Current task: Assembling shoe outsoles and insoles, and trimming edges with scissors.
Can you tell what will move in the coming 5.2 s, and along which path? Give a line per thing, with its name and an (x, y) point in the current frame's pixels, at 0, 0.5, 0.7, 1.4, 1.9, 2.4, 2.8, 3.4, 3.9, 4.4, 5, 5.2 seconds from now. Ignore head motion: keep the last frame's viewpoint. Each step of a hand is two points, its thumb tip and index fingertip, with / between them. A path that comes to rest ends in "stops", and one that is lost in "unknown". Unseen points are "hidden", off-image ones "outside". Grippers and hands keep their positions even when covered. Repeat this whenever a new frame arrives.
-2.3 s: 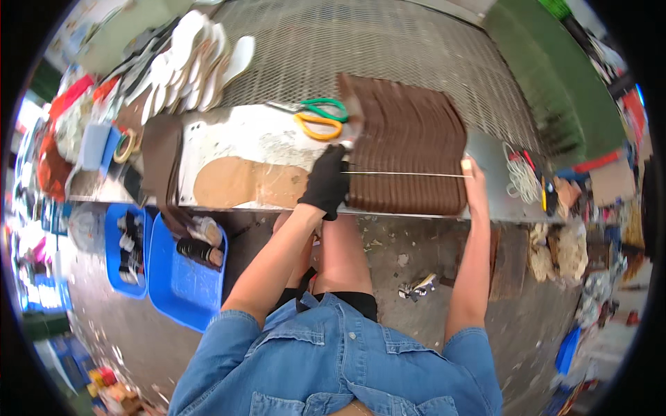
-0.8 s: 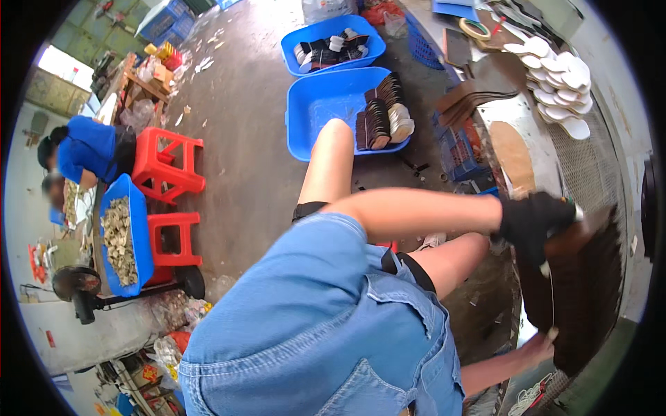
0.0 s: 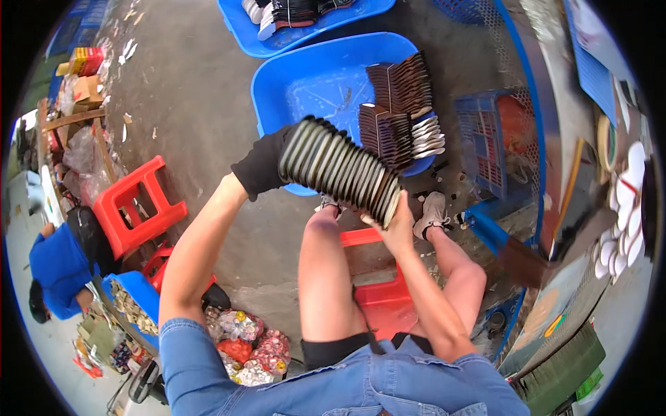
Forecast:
tied bundle of brown insoles: (341, 168) (364, 148) (363, 139) (387, 147) stops
green and yellow scissors: (559, 318) (559, 318) (559, 318) (559, 318) (560, 315) (546, 335) (542, 342) (542, 342) (542, 342) (542, 342) (537, 349) (535, 348)
pile of white insoles: (624, 218) (624, 218) (624, 218) (624, 218) (624, 218) (624, 218) (625, 214) (624, 220) (601, 290) (593, 309) stops
left hand: (303, 171)/(306, 133) (347, 118)/(359, 108) (348, 120)/(361, 101) (330, 200)/(324, 184) (614, 264)/(621, 241) (627, 188)/(625, 163) (621, 177)/(609, 156) (626, 193)/(618, 174) (595, 304)/(600, 282) (581, 311)/(588, 292) (570, 282)/(589, 274) (547, 278)/(575, 265)
right hand: (363, 213)/(390, 189) (354, 181)/(370, 176) (356, 183)/(364, 178) (444, 306)/(445, 296) (559, 321)/(565, 318) (551, 330)/(560, 326) (597, 265)/(591, 254) (604, 254)/(600, 242) (574, 323)/(574, 311) (550, 345)/(552, 340) (527, 355)/(532, 354) (528, 356)/(530, 355)

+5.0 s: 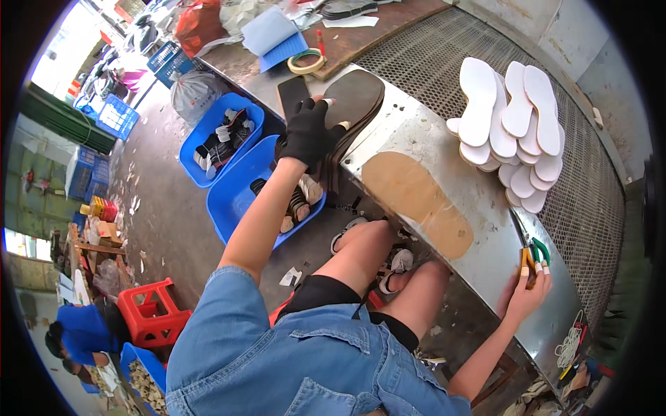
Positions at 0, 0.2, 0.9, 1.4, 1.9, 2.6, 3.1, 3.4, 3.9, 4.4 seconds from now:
stack of brown and black leather covers: (349, 112) (352, 112) (343, 123) (332, 132) (324, 153) (355, 141) (348, 133) (354, 125) stops
black smartphone: (293, 96) (293, 96) (293, 96) (293, 96) (293, 96) (293, 96) (285, 85) stops
single brown and black leather cover: hidden hidden hidden hidden hidden hidden hidden hidden (374, 108) (360, 88)
left hand: (346, 131)/(337, 106) (352, 157)/(343, 122) (313, 155)/(319, 156) (307, 168)/(322, 164) (279, 157)/(274, 136) (345, 128)/(355, 122) (303, 111)/(289, 89) (337, 130)/(320, 115) (359, 105)/(344, 93) (349, 76)/(352, 74)
right hand: (526, 268)/(535, 263) (534, 271)/(540, 267) (535, 272)/(540, 267) (354, 184)/(348, 185) (311, 179)/(320, 165) (375, 169)/(386, 151) (355, 139)/(371, 133) (388, 160)/(398, 154) (461, 223)/(465, 215) (461, 225)/(464, 218)

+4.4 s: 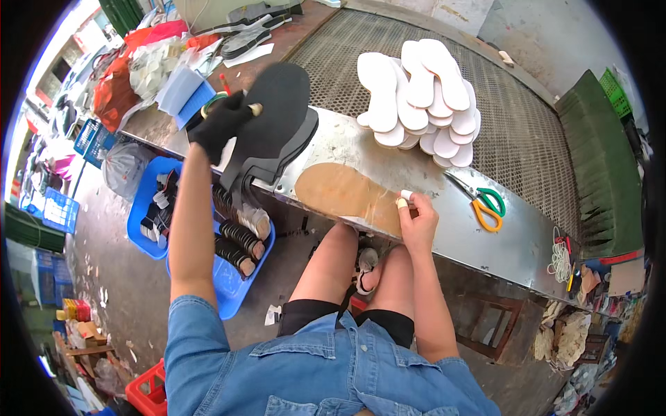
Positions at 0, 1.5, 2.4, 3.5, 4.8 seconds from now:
single brown and black leather cover: (271, 114) (364, 233) (388, 267) (375, 241) (374, 198)
left hand: (258, 106)/(261, 103) (340, 234)/(350, 223) (389, 257)/(386, 248) (374, 251)/(366, 238) (360, 181)/(373, 186)
right hand: (403, 202)/(403, 195) (421, 246)/(420, 236) (400, 255)/(403, 244) (387, 245)/(383, 238) (423, 184)/(421, 176)

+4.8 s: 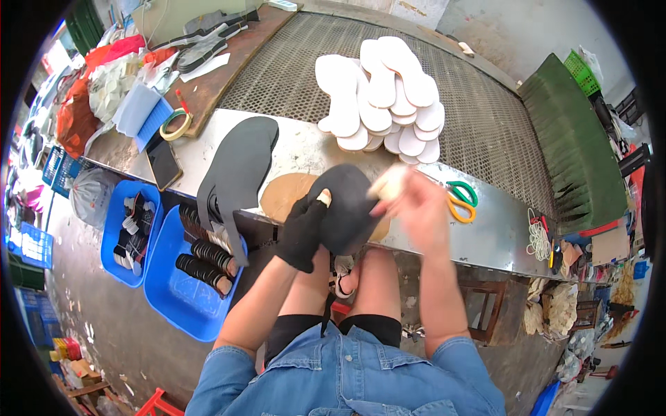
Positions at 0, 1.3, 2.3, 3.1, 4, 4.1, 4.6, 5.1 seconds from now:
single brown and black leather cover: (343, 208) (388, 215) (378, 238) (370, 195) (356, 186) (352, 190) (343, 203) (374, 211)
white insole with printed cream underside: (408, 71) (458, 115) (394, 183) (387, 257) (404, 199) (398, 203) (383, 208) (418, 222)
left hand: (327, 192)/(341, 195) (391, 188)/(389, 184) (355, 211)/(364, 208) (350, 207)/(363, 201) (355, 205)/(369, 178) (361, 234)/(374, 198) (354, 249)/(368, 225) (383, 256)/(385, 233)
right hand: (393, 190)/(391, 181) (462, 157)/(459, 159) (398, 242)/(397, 221) (402, 274)/(398, 250) (408, 264)/(399, 261) (416, 255)/(403, 253) (397, 259)/(389, 257) (425, 249)/(418, 219)

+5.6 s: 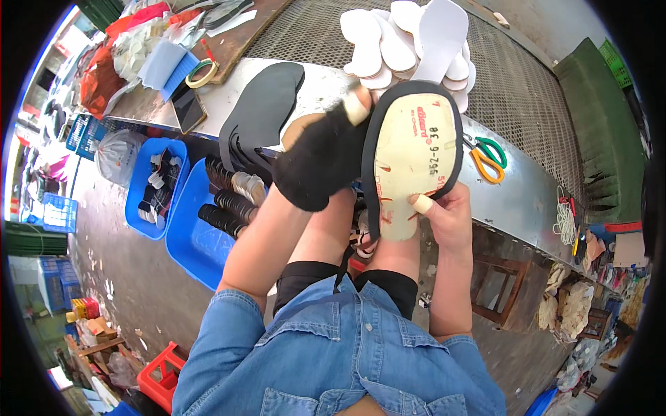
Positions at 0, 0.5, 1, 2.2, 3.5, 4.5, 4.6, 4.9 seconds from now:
single brown and black leather cover: (371, 156) (402, 147) (409, 154) (429, 151) (451, 138) (416, 189) (415, 191) (407, 213)
white insole with printed cream underside: (411, 161) (427, 168) (428, 168) (389, 152) (403, 145) (398, 172) (401, 174) (397, 186)
left hand: (347, 92)/(396, 91) (397, 201)/(389, 190) (398, 200)/(389, 189) (366, 147)/(375, 136) (397, 177)/(398, 155) (390, 185)/(395, 163) (390, 187)/(396, 164) (382, 198)/(390, 169)
right hand: (414, 201)/(412, 179) (438, 190)/(429, 164) (434, 188)/(428, 161) (397, 204)/(397, 181) (429, 172)/(440, 186) (412, 191)/(404, 179) (414, 190)/(404, 180) (445, 184)/(436, 149)

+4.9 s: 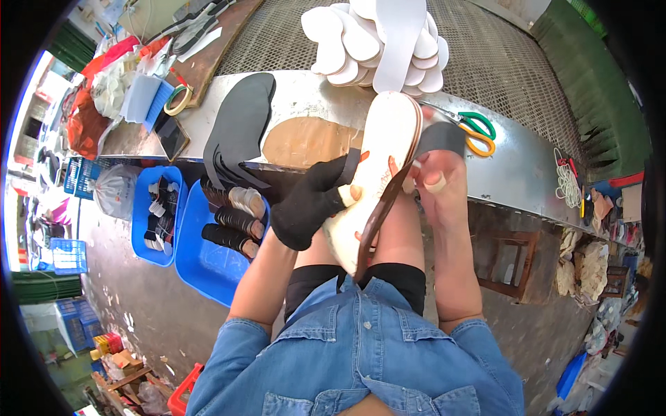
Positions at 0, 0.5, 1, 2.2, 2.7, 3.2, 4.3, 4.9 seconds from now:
single brown and black leather cover: (387, 203) (406, 219) (407, 188) (348, 127) (360, 137) (370, 180) (368, 232) (369, 230)
white insole with printed cream underside: (375, 177) (379, 211) (370, 163) (317, 148) (324, 146) (347, 148) (358, 131) (368, 132)
left hand: (358, 192)/(367, 161) (356, 228)/(371, 166) (323, 130)/(343, 95) (323, 176)/(321, 138) (330, 186)/(327, 141) (311, 188)/(329, 162) (351, 163)/(357, 147) (362, 169)/(361, 142)
right hand: (418, 166)/(408, 132) (468, 152)/(475, 133) (446, 150)/(450, 139) (364, 193)/(365, 181) (353, 191)/(362, 170) (388, 176)/(383, 162) (408, 131)/(410, 137) (393, 164)/(401, 164)

